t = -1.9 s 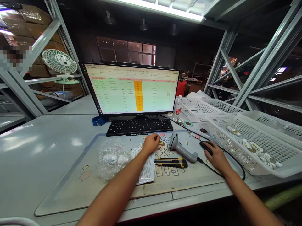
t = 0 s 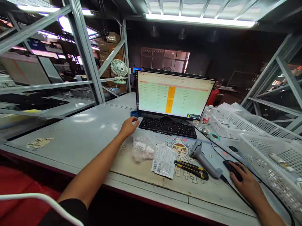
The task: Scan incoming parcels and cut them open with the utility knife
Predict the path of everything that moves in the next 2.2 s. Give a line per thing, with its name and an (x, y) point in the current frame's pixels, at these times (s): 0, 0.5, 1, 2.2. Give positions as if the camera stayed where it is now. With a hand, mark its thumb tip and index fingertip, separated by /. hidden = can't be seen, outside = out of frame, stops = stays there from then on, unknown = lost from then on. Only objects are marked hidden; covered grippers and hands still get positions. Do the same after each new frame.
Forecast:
left hand: (140, 121)/(139, 121) (144, 137)/(141, 136) unknown
right hand: (231, 171)/(229, 162) (231, 170)/(233, 159) (192, 149)/(194, 131) (232, 145)/(233, 138)

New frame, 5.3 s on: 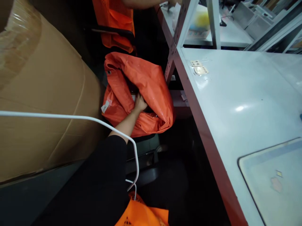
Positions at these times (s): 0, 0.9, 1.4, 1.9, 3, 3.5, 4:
taped brown cardboard box: hidden (58, 63) hidden hidden outside outside outside

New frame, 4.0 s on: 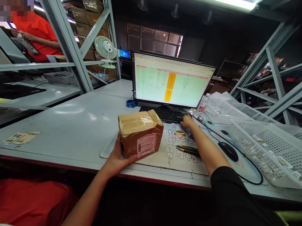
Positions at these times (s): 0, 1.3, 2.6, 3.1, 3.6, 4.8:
taped brown cardboard box: (141, 134) (137, 130) (136, 141) (137, 143) (132, 137) (139, 145)
yellow and black utility knife: (188, 151) (188, 151) (171, 134) (172, 141) (179, 145) (171, 138)
left hand: (137, 155)/(122, 131) (130, 149)/(114, 121) (126, 156)/(128, 141) (127, 155)/(127, 140) (134, 157)/(111, 142) (126, 158)/(128, 142)
right hand: (181, 122)/(182, 121) (179, 127)/(177, 119) (165, 133)/(164, 132) (165, 141)/(166, 142) (174, 144)/(173, 140) (166, 135)/(165, 137)

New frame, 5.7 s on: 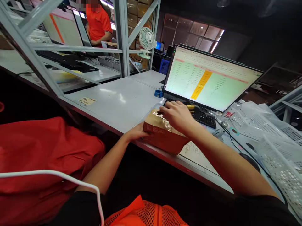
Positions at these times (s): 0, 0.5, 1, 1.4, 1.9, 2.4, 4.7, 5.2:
taped brown cardboard box: (165, 133) (166, 133) (172, 130) (169, 131) (172, 132) (171, 132) hidden hidden
yellow and black utility knife: (182, 108) (203, 116) (199, 144) (202, 150) stops
left hand: (155, 135)/(157, 123) (154, 136)/(156, 120) (170, 136)/(170, 122) (172, 132)/(169, 127) (174, 132)/(172, 128) (172, 130)/(167, 135) (164, 125)/(158, 116) unknown
right hand: (166, 113)/(163, 112) (179, 122)/(177, 123) (198, 146)/(197, 145) (175, 122)/(176, 115) (173, 109)/(178, 119) (172, 110)/(177, 119) unknown

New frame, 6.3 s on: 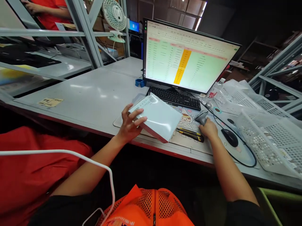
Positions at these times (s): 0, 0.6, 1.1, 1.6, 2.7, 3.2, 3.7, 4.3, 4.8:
grey barcode scanner: (202, 119) (189, 107) (202, 117) (208, 123) stops
pale beauty product box: (156, 117) (169, 127) (145, 109) (145, 107) hidden hidden hidden hidden hidden
left hand: (144, 122)/(144, 119) (150, 121)/(164, 123) (140, 120)/(133, 108) (140, 118)/(132, 108) unknown
right hand: (200, 125)/(207, 120) (193, 122)/(194, 121) (200, 123)/(204, 120) (184, 106)/(188, 101) (160, 124)/(158, 111) unknown

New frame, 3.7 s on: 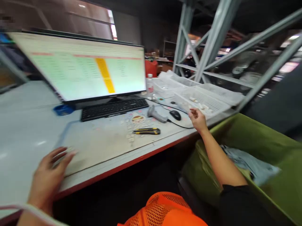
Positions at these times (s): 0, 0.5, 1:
left hand: (73, 150)/(66, 149) (66, 154)/(67, 152) (65, 155)/(67, 152)
right hand: (190, 113)/(191, 111) (171, 117)/(172, 111) (172, 115)/(174, 112)

